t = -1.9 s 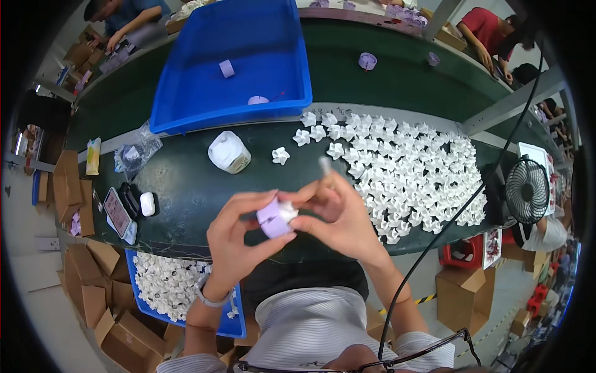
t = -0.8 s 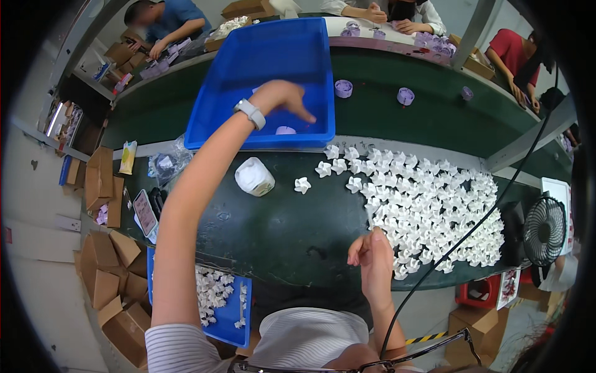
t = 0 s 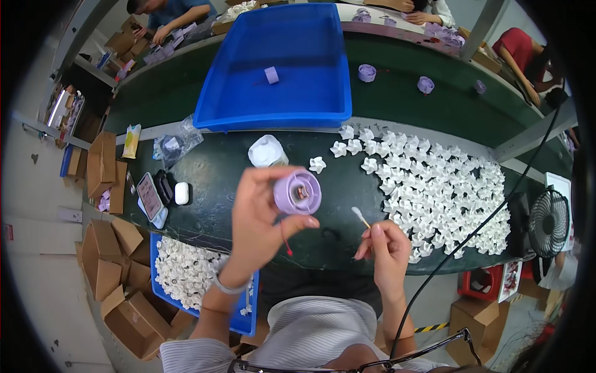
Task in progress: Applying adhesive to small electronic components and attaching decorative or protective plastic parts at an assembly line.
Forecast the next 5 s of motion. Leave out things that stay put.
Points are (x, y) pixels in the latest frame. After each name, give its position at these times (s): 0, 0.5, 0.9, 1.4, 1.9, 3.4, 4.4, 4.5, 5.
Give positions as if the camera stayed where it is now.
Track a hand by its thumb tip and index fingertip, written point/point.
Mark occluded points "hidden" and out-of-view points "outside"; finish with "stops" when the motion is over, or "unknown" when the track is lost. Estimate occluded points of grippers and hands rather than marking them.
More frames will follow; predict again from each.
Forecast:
purple round plastic housing: (298, 193) (319, 228) (318, 230) (287, 228) (292, 227) (312, 218) (381, 78) (386, 70) (389, 76)
adhesive swab stick: (361, 218) (338, 231) (330, 238) (313, 157) (339, 210) hidden (393, 284) (399, 285) (413, 279)
white flower-shaped plastic part: (318, 164) (318, 164) (318, 164) (318, 165) (320, 212) (326, 214) hidden hidden hidden
left hand: (317, 221)/(289, 170) (334, 256)/(307, 210) (331, 257)/(305, 212) (305, 249)/(277, 214) (312, 249)/(284, 209) (337, 246)/(308, 210) (370, 93)/(361, 66) (375, 82)/(371, 60) (345, 53)/(346, 44)
right hand: (374, 228)/(365, 234) (347, 243)/(353, 232) (345, 244)/(348, 237) (316, 171)/(327, 167) (326, 214)/(353, 215) (354, 241)/(388, 233) (397, 294)/(414, 288) (405, 299)/(418, 293) (417, 303)/(426, 291)

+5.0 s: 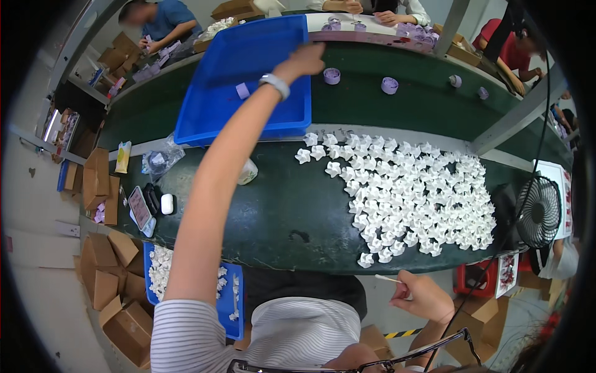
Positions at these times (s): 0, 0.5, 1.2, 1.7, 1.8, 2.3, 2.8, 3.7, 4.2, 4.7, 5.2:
purple round plastic housing: (242, 90) (245, 90) (276, 225) (283, 237) (283, 237) (281, 239) (277, 234) (317, 256) (315, 260) (352, 158) hidden
adhesive swab stick: (388, 279) (375, 226) (320, 235) (309, 240) (307, 241) (348, 252) (376, 259) (390, 239) (404, 223) (419, 207) hidden
white flower-shaped plastic part: (366, 260) (366, 260) (366, 260) (366, 260) (366, 260) (366, 260) (367, 260) (337, 255) (333, 261) hidden hidden
left hand: (316, 64)/(318, 55) (249, 97)/(241, 82) (295, 247)/(274, 210) (301, 261)/(283, 221) (301, 261)/(283, 222) (297, 263)/(280, 225) (291, 259)/(274, 221) (324, 278)/(317, 242) (323, 279)/(314, 249) (356, 175)/(355, 146) (341, 76)/(342, 68)
right hand: (394, 302)/(402, 291) (380, 233)/(376, 251) (331, 242)/(331, 241) (319, 249)/(323, 246) (319, 251)/(323, 249) (379, 245)/(374, 255) (363, 266)/(375, 259) (339, 264)/(368, 257) (333, 271)/(367, 259) (378, 220)/(391, 226) (381, 242)/(369, 250)

